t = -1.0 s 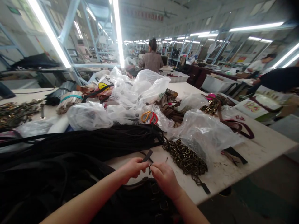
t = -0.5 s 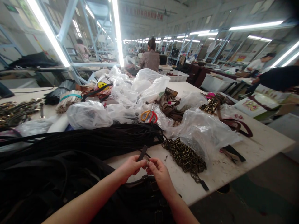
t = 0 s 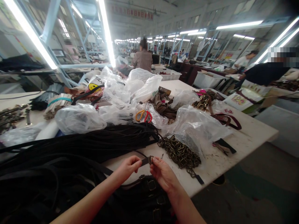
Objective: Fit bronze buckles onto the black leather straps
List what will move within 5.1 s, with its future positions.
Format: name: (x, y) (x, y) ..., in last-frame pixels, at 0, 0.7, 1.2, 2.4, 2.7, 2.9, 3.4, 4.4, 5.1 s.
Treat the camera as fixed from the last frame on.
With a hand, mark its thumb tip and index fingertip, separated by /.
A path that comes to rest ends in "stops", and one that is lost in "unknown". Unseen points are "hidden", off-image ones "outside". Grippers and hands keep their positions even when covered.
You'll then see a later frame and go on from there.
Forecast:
black leather strap: (144, 162) (145, 162) (144, 165) (134, 163) (135, 165) (135, 162) (136, 170) (128, 178) hidden
bronze buckle: (151, 160) (150, 161) (149, 164) (139, 163) (138, 164) (137, 161) (140, 170) hidden hidden
black leather strap: hidden hidden hidden hidden hidden hidden hidden (131, 156) (157, 166)
left hand: (142, 161)/(140, 166) (143, 162)/(139, 167) (141, 161)/(138, 166) (135, 163)/(135, 162) (133, 163)/(135, 167) (137, 165)/(138, 158) (135, 174)/(136, 164) (119, 163)/(121, 163) (149, 171)/(151, 171)
right hand: (153, 159)/(153, 158) (150, 161)/(148, 163) (149, 159)/(149, 165) (137, 165)/(138, 165) (137, 163)/(139, 166) (139, 161)/(140, 162) (154, 166)/(152, 164) (139, 178)/(135, 175) (154, 165)/(153, 168)

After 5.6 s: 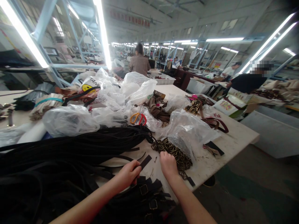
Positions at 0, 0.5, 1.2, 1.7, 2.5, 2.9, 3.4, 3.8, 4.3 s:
black leather strap: (145, 162) (143, 158) (141, 159) (148, 171) (142, 167) (139, 168) (146, 172) (135, 184) (132, 183)
bronze buckle: hidden (147, 163) (148, 164) (146, 172) (144, 168) (143, 167) (142, 173) (153, 179) hidden
black leather strap: hidden hidden hidden hidden hidden hidden hidden (116, 166) (128, 161)
left hand: (142, 168)/(141, 172) (141, 161)/(142, 169) (140, 162)/(139, 169) (144, 172)/(142, 180) (139, 167)/(139, 166) (141, 172)/(140, 169) (142, 178)/(143, 167) (116, 186)/(110, 192) (127, 170)/(131, 170)
right hand: (164, 156)/(162, 157) (152, 170)/(148, 168) (151, 161)/(149, 162) (146, 170)/(147, 170) (145, 166)/(144, 169) (144, 166)/(142, 170) (154, 168)/(155, 164) (165, 175)/(162, 171) (141, 180)/(140, 185)

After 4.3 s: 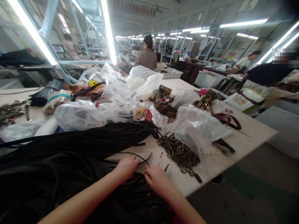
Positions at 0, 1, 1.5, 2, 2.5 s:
black leather strap: (135, 155) (148, 161) (138, 151) (138, 156) (140, 152)
bronze buckle: hidden hidden (151, 151) (144, 162) (147, 157)
left hand: (134, 164)/(137, 164) (144, 163)/(142, 166) (144, 155)/(143, 156) (142, 160)/(140, 163) (142, 154)/(142, 160)
right hand: (147, 174)/(146, 179) (168, 144)/(169, 144) (151, 152)/(153, 153) (145, 161)/(144, 156) (149, 157)/(150, 155)

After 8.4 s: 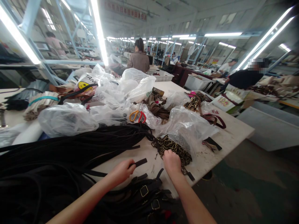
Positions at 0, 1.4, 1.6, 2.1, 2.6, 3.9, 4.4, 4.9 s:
black leather strap: (140, 163) (130, 153) (132, 155) (132, 153) (132, 151) (133, 162) (124, 162) (123, 162)
bronze buckle: hidden (134, 162) (133, 165) (135, 160) (141, 155) (136, 161) (131, 160) (128, 162)
left hand: (134, 166)/(133, 171) (135, 157)/(135, 162) (136, 160)/(136, 165) (134, 159)/(133, 164) (132, 157)/(131, 160) (132, 162)/(133, 166) (129, 165)/(128, 158) (125, 160)/(126, 160)
right hand: (166, 155)/(166, 156) (137, 162)/(135, 157) (135, 164)/(137, 163) (137, 158)/(138, 160) (143, 155)/(144, 152) (131, 162)/(134, 162) (131, 160)/(132, 161) (128, 162)/(129, 163)

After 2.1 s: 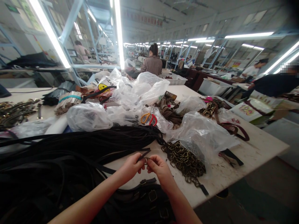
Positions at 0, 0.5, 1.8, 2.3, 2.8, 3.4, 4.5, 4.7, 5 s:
black leather strap: (144, 154) (144, 153) (145, 163) (136, 162) (135, 162) (140, 165) (126, 186) stops
bronze buckle: (146, 161) (152, 158) (146, 163) (141, 161) (139, 163) (142, 164) (137, 186) stops
left hand: (145, 161)/(144, 165) (144, 158)/(142, 161) (144, 163)/(144, 167) (140, 166)/(140, 158) (137, 160)/(137, 160) (141, 169)/(142, 164) (119, 159)/(122, 159) (122, 161)/(126, 159) (124, 161)/(129, 158)
right hand: (149, 160)/(149, 162) (155, 158)/(155, 155) (143, 163)/(145, 163) (142, 161)/(143, 162) (139, 163)/(140, 164) (143, 164)/(145, 162) (141, 181)/(140, 184) stops

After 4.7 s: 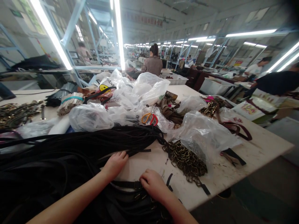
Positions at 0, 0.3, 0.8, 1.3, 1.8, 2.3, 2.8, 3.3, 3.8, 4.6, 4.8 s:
black leather strap: (128, 185) (128, 185) (135, 182) hidden hidden hidden hidden hidden hidden hidden hidden
black leather strap: hidden hidden (146, 158) (146, 163) (157, 156) (152, 151) (145, 154) (161, 159) (161, 165) (153, 164) (154, 164)
bronze buckle: hidden hidden hidden hidden hidden (159, 161) (154, 162) (168, 160) (163, 165) (156, 164) (155, 164)
left hand: (123, 160)/(127, 158) (125, 160)/(130, 157) (127, 172)/(136, 168) (134, 175)/(138, 166) (153, 158)/(154, 160) (154, 157)/(152, 161) (155, 161)/(151, 164) (159, 158)/(157, 165) (160, 161)/(159, 165) (152, 162)/(152, 164) (152, 162)/(152, 166)
right hand: (142, 179)/(141, 182) (142, 179)/(141, 181) (154, 167)/(151, 157) (150, 166)/(145, 160) (175, 163)/(173, 164) (163, 166)/(161, 166) (158, 162)/(155, 162) (172, 158)/(171, 160) (164, 164)/(165, 166) (156, 161)/(158, 165) (156, 162)/(157, 166)

